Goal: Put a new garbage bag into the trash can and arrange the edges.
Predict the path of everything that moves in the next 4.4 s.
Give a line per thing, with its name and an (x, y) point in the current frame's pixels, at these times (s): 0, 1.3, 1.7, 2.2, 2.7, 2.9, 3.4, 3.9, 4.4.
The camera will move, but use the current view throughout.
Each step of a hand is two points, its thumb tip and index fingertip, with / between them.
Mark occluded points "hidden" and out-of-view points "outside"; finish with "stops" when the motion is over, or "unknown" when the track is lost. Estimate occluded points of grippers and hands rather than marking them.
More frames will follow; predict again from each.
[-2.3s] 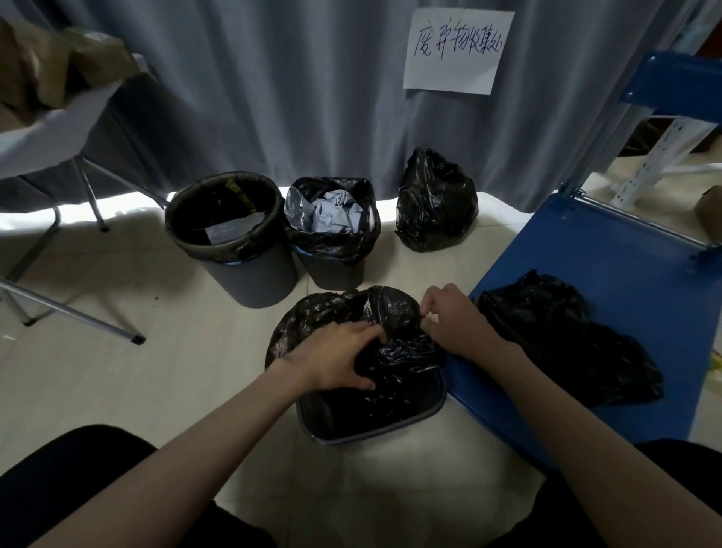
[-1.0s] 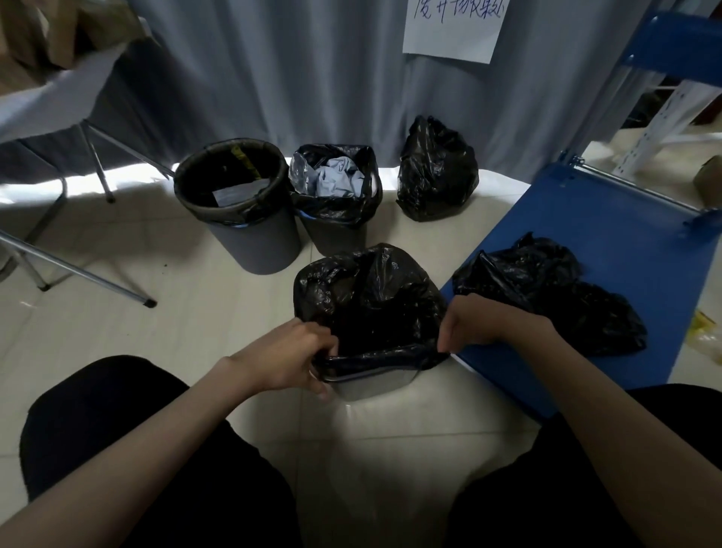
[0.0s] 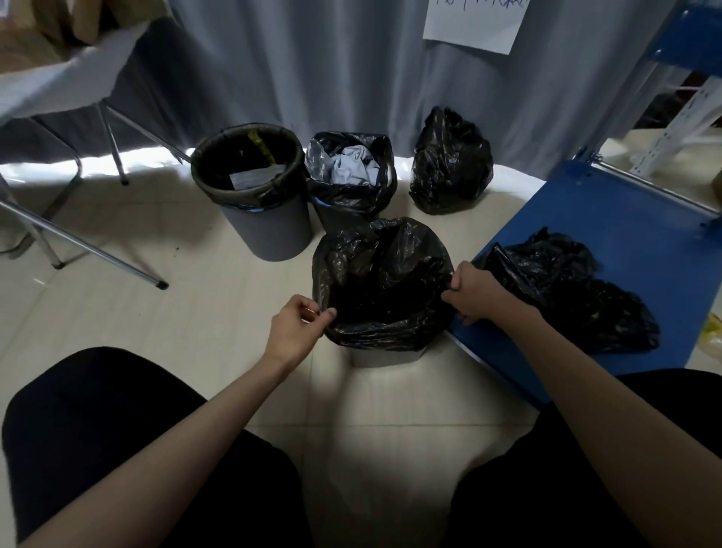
gray rectangular trash can: (384, 328) (371, 386) (356, 386) (348, 342) (327, 340) (332, 333) (328, 323) (332, 314) (334, 314)
empty black garbage bag: (382, 286) (372, 379) (357, 380) (350, 333) (326, 322) (331, 315) (325, 307) (330, 290) (333, 289)
left hand: (332, 310)/(319, 314) (354, 310)/(365, 300) (345, 308)/(358, 302) (348, 275)/(339, 256) (402, 342)/(395, 337) (399, 345)/(392, 343) (386, 301)/(375, 299) (389, 336)/(366, 339) (391, 328)/(377, 325)
right hand: (444, 294)/(456, 286) (421, 310)/(417, 322) (424, 317)/(423, 318) (426, 316)/(415, 320) (409, 317)/(408, 315) (419, 335)/(418, 335) (399, 339)/(396, 341) (389, 350)/(384, 344) (400, 350)/(400, 350)

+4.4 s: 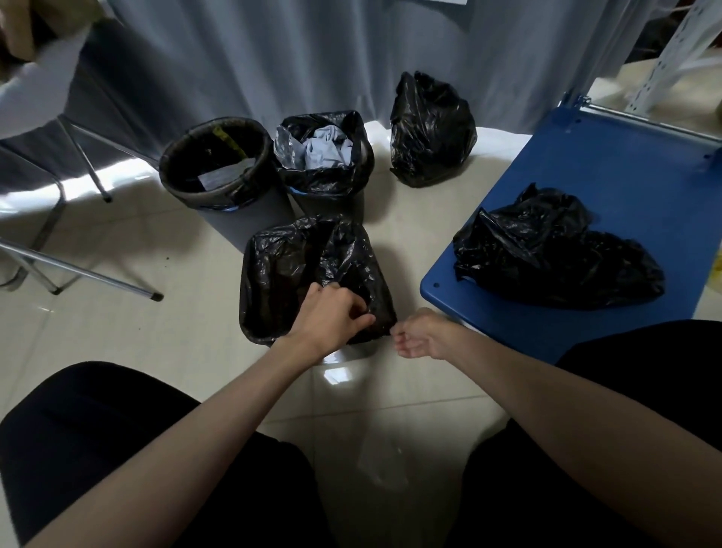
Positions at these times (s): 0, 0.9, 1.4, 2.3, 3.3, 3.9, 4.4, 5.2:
gray rectangular trash can: (318, 305) (330, 304) (332, 286) (334, 295) (326, 304) (256, 316) (218, 321) (120, 322)
empty black garbage bag: (314, 280) (317, 264) (327, 258) (325, 268) (318, 282) (243, 299) (206, 310) (104, 311)
left hand: (376, 312)/(363, 311) (312, 335)/(305, 327) (379, 305)/(377, 299) (336, 292)/(342, 270) (338, 317)/(342, 316) (273, 325)/(284, 315) (244, 370)/(199, 335) (137, 369)/(85, 339)
right hand: (391, 333)/(393, 332) (378, 312)/(373, 309) (389, 308)/(383, 302) (377, 283)/(381, 260) (377, 271)/(373, 245) (309, 288)/(299, 267) (286, 327)/(257, 290) (181, 340)/(136, 296)

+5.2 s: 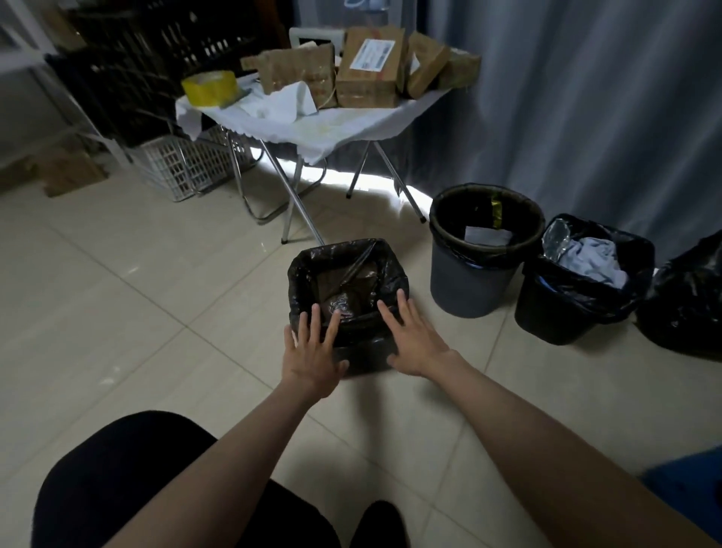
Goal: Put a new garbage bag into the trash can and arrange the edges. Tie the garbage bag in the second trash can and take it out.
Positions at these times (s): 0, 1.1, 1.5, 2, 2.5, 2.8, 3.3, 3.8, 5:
black square trash can: (573, 294) (583, 293) (577, 292) (585, 311) (593, 388) (596, 440) (601, 455) stops
black blue-drawstring bag of crumpled waste: (590, 263) (591, 264) (582, 267) (587, 288) (590, 366) (588, 415) (576, 443) (565, 448) (578, 441)
left hand: (349, 355)/(334, 307) (561, 295)/(549, 268) (568, 283)/(563, 261) (567, 305)/(565, 282) (573, 375)/(559, 370) (593, 440)/(556, 417) (588, 351)/(580, 344) (562, 349)/(550, 356) (625, 366)/(636, 342)
right hand: (390, 354)/(382, 297) (633, 319)/(636, 300) (634, 308)/(629, 294) (638, 325)/(631, 319) (655, 436)/(652, 429) (675, 509)/(672, 500) outside/(720, 463) (701, 414)/(686, 418) (684, 384)/(679, 381)

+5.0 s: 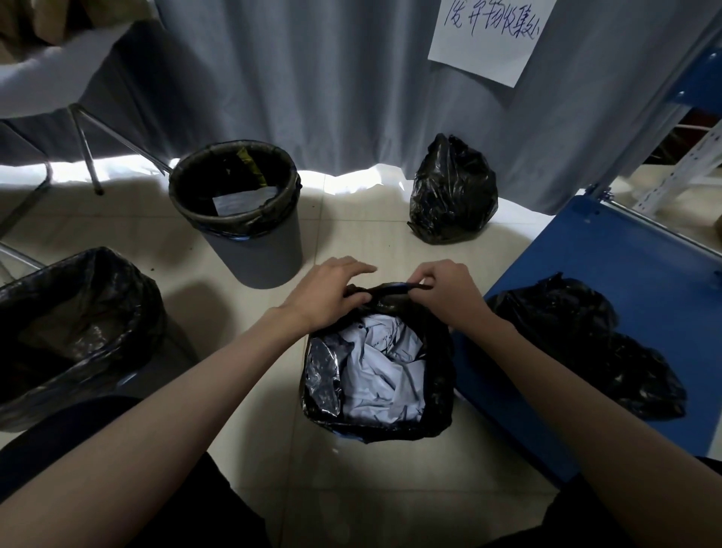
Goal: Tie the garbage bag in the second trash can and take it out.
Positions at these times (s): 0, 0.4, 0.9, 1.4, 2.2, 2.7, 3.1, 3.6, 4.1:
black blue-drawstring bag of crumpled waste: (378, 364) (377, 363) (377, 365) (379, 364) (379, 366) (387, 343) (383, 345) (380, 340) (379, 333)
left hand: (370, 295)/(375, 268) (369, 297)/(362, 289) (322, 300)/(321, 290) (323, 304)/(312, 263) (373, 404)/(375, 404) (408, 428)/(368, 409) (319, 420)/(317, 405) (296, 383)/(308, 379) (306, 307)/(273, 286)
right hand: (412, 290)/(409, 289) (421, 291)/(427, 287) (432, 318)/(439, 309) (440, 334)/(461, 326) (438, 384)/(441, 369) (467, 347)/(468, 344) (470, 361)/(472, 344) (465, 323)/(479, 329) (439, 305)/(454, 297)

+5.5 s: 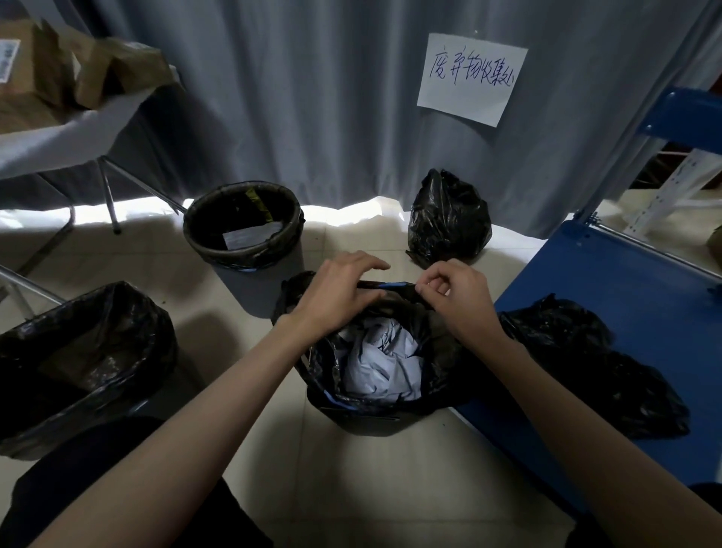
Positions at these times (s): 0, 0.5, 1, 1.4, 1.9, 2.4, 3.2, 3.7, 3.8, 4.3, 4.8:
black blue-drawstring bag of crumpled waste: (379, 350) (377, 351) (370, 346) (371, 348) (373, 349) (376, 354) (370, 356) (368, 354) (372, 351) (370, 355) (366, 370)
left hand: (384, 292)/(386, 267) (404, 291)/(402, 290) (372, 260)/(367, 267) (412, 277)/(406, 276) (353, 283)/(347, 278) (404, 304)/(400, 280) (373, 280)/(345, 262) (364, 346)/(348, 359) (373, 389)/(359, 380) (377, 361)/(371, 359) (375, 335)/(373, 338)
right hand: (421, 286)/(420, 288) (421, 301)/(424, 299) (438, 318)/(448, 317) (403, 285)/(401, 284) (447, 266)/(441, 269) (413, 263)/(409, 259) (426, 315)/(442, 303) (375, 397)/(378, 394) (383, 390)/(389, 388) (385, 383)/(411, 389) (356, 365)/(366, 359)

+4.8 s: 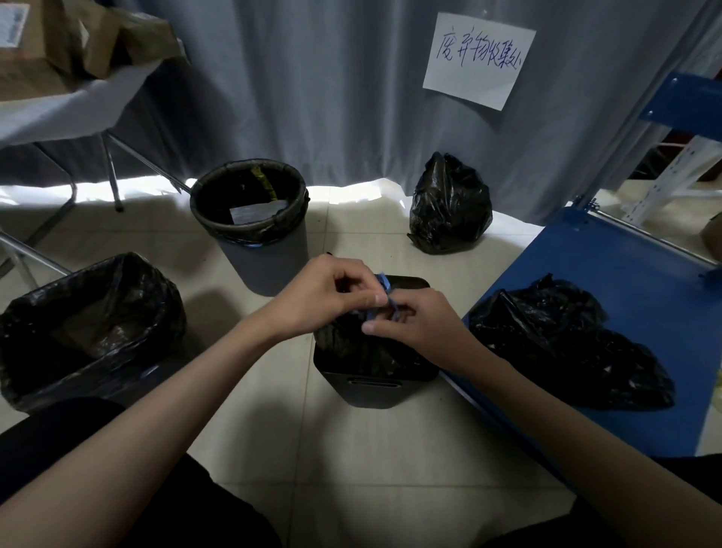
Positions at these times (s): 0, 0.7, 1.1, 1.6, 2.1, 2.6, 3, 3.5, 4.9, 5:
black blue-drawstring bag of crumpled waste: (373, 331) (377, 322) (382, 326) (377, 332) (376, 329) (376, 326) (378, 316) (377, 321) (376, 327) (375, 327)
left hand: (383, 297)/(382, 300) (338, 337)/(332, 321) (382, 347)/(391, 295) (384, 304)/(372, 302) (377, 295)/(363, 298) (385, 298)/(374, 300) (364, 250)/(364, 252) (379, 230)/(385, 229) (400, 294)/(387, 275) (407, 290)/(386, 284)
right hand: (364, 326)/(373, 323) (433, 256)/(427, 258) (403, 261)/(394, 260) (389, 336)/(395, 326) (396, 307)/(415, 310) (382, 263)/(386, 277) (416, 222)/(397, 234) (376, 283)/(379, 300) (398, 243)/(386, 274) (396, 244)/(386, 276)

